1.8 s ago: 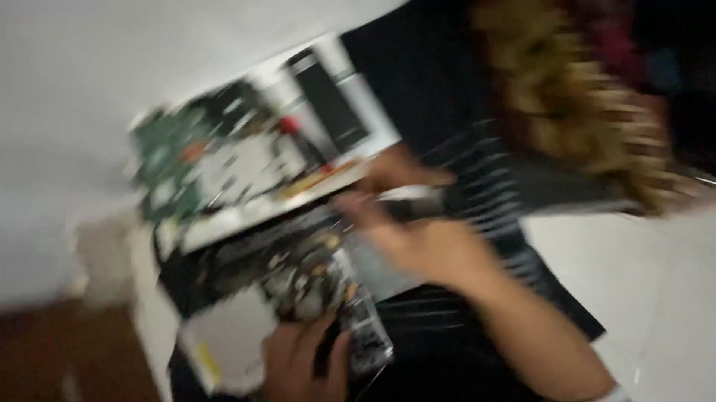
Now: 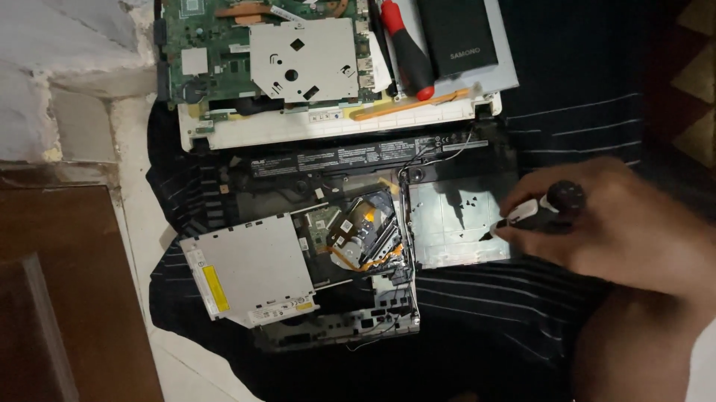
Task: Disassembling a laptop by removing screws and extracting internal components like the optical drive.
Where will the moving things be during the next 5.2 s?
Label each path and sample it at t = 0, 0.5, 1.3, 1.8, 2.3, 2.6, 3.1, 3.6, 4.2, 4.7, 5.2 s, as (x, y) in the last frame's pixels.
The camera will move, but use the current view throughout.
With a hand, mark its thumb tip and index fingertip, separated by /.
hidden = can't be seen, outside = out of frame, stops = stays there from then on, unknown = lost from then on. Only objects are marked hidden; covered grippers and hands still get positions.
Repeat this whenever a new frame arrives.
black and white screwdriver: (537, 210) (513, 214) (536, 274) (518, 304) (512, 307) (489, 332) (482, 304) (440, 279) (437, 271) (430, 265) (433, 267)
right hand: (504, 238)/(500, 222) (482, 241)/(478, 223) (516, 292)/(495, 266) (498, 330)/(468, 310) (484, 336)/(460, 317) (461, 374)/(430, 327) (461, 340)/(437, 293) (412, 294)/(402, 271) (415, 286)/(399, 264) (409, 283)/(395, 261) (398, 303)/(401, 241)

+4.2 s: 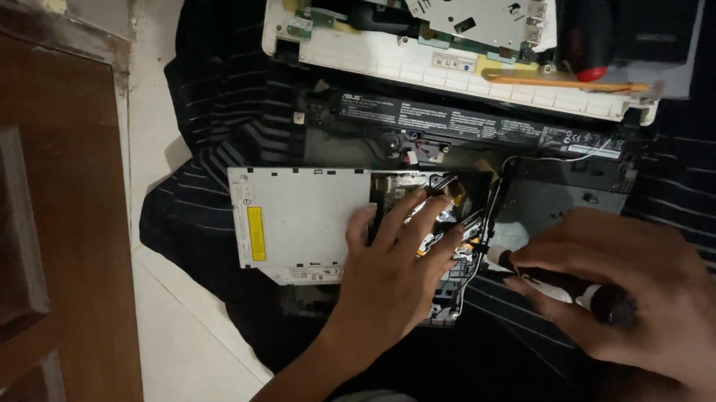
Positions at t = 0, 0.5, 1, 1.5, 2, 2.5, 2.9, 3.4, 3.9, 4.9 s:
black and white screwdriver: (559, 285) (555, 276) (552, 278) (553, 276) (556, 284) (550, 292) (540, 295) (552, 292) (541, 298) (530, 298)
silver optical drive with yellow label: (356, 223) (359, 222) (364, 227) (397, 236) (398, 237) (396, 238) (394, 238) (393, 238) (389, 238) (397, 243)
left hand: (449, 255)/(458, 233) (451, 255)/(459, 232) (509, 269)/(508, 249) (553, 304)/(534, 250) (558, 300)/(527, 249) (539, 302)/(535, 251) (533, 307)/(535, 250) (534, 301)/(537, 260) (528, 304)/(537, 252) (543, 321)/(541, 272)
right hand: (519, 292)/(507, 263) (515, 287)/(507, 259) (495, 305)/(515, 237) (526, 307)/(557, 268) (560, 312)/(552, 261) (519, 331)/(545, 277) (538, 327)/(540, 278) (546, 313)/(538, 289) (555, 335)/(533, 289) (547, 353)/(532, 297)

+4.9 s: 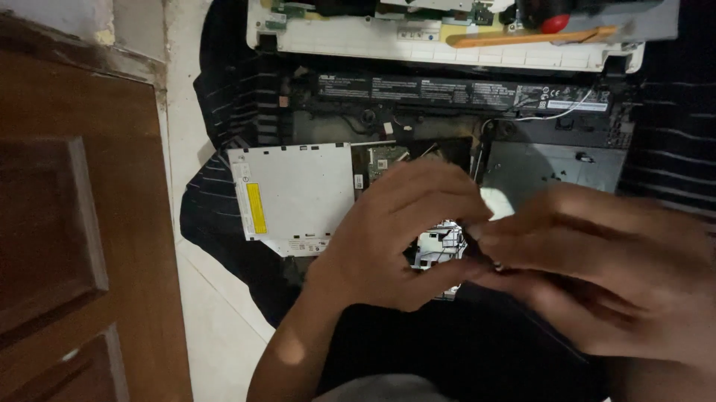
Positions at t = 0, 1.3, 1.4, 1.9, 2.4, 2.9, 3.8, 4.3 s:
black and white screwdriver: (481, 243) (477, 226) (482, 223) (482, 241) (464, 230) (466, 233) (703, 226) (705, 237)
silver optical drive with yellow label: (349, 195) (344, 200) (345, 202) (342, 204) (337, 203) (337, 203) (336, 201) (344, 191)
left hand: (484, 259)/(485, 215) (430, 212)/(440, 171) (430, 212)/(440, 172) (422, 226)/(448, 165) (417, 229)/(446, 165) (417, 231)/(445, 161) (426, 208)/(442, 168) (438, 207)/(445, 171)
right hand: (503, 297)/(478, 240) (484, 256)/(482, 239) (506, 265)/(493, 229) (485, 298)/(484, 247) (472, 266)/(474, 248) (466, 263)/(480, 234) (634, 242)/(655, 222) (679, 221)/outside

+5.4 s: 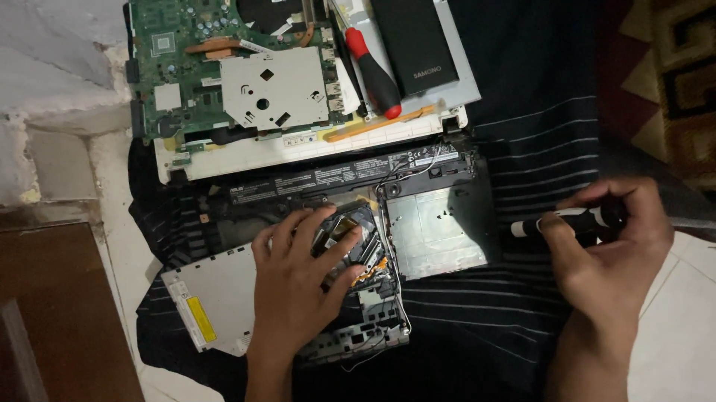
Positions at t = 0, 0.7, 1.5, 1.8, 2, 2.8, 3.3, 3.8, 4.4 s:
black and white screwdriver: (565, 223) (540, 256) (526, 274) (533, 274) (533, 278) (528, 306) (535, 305) (526, 301) (502, 281)
left hand: (359, 264)/(357, 232) (436, 297)/(419, 272) (430, 302)/(424, 292) (426, 297)/(432, 291) (427, 296)/(436, 285) (420, 306)/(422, 298) (428, 308)/(425, 301) (421, 322)/(416, 315) (417, 326)/(401, 317)
right hand: (553, 214)/(587, 199) (538, 262)/(567, 232) (535, 288)/(563, 258) (543, 291)/(575, 263) (540, 289)/(572, 267) (529, 317)/(582, 310) (536, 316)/(586, 306) (535, 315)/(565, 290) (522, 282)/(524, 255)

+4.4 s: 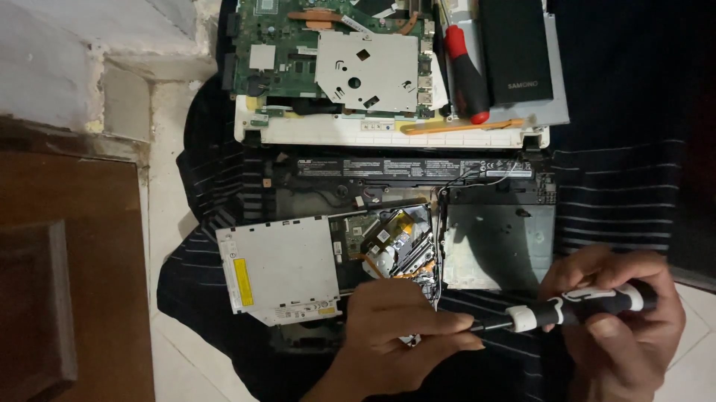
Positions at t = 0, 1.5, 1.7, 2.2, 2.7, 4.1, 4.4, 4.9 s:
black and white screwdriver: (573, 307) (550, 285) (551, 289) (568, 295) (576, 300) (551, 289) (540, 290) (523, 288)
left hand: (476, 333)/(466, 320) (395, 276)/(398, 277) (408, 277)/(398, 280) (413, 268)/(406, 274) (425, 271)/(416, 273) (405, 283)/(409, 266) (399, 276)/(403, 266) (398, 276)/(399, 270)
right hand: (600, 313)/(601, 286) (564, 299)/(594, 285) (567, 308)/(594, 286) (569, 307)/(606, 288) (564, 304)/(605, 293) (544, 295)/(588, 282) (534, 299)/(580, 282) (520, 300)/(549, 281)

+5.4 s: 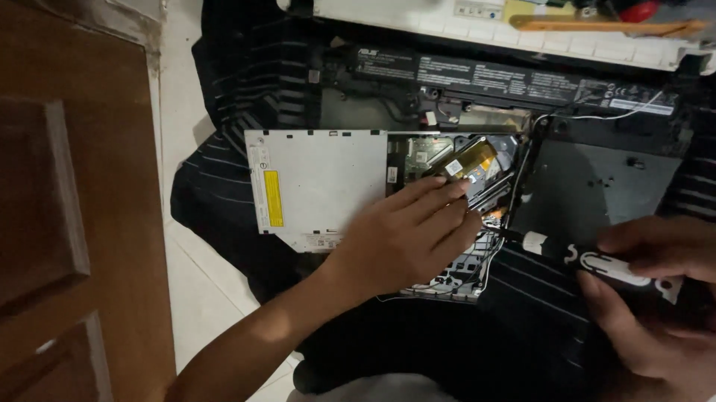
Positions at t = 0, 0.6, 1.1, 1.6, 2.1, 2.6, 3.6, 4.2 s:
black and white screwdriver: (593, 262) (631, 268) (627, 275) (614, 273) (600, 272) (566, 265) (547, 274) (514, 271)
left hand: (474, 222)/(473, 220) (485, 212)/(474, 216) (480, 216)/(473, 220) (479, 217)/(471, 221) (475, 214)/(473, 219) (471, 216)/(472, 216) (473, 211)/(472, 214) (449, 224)/(479, 201)
right hand: (583, 282)/(644, 270) (679, 272)/(684, 241) (656, 293)/(675, 260) unknown

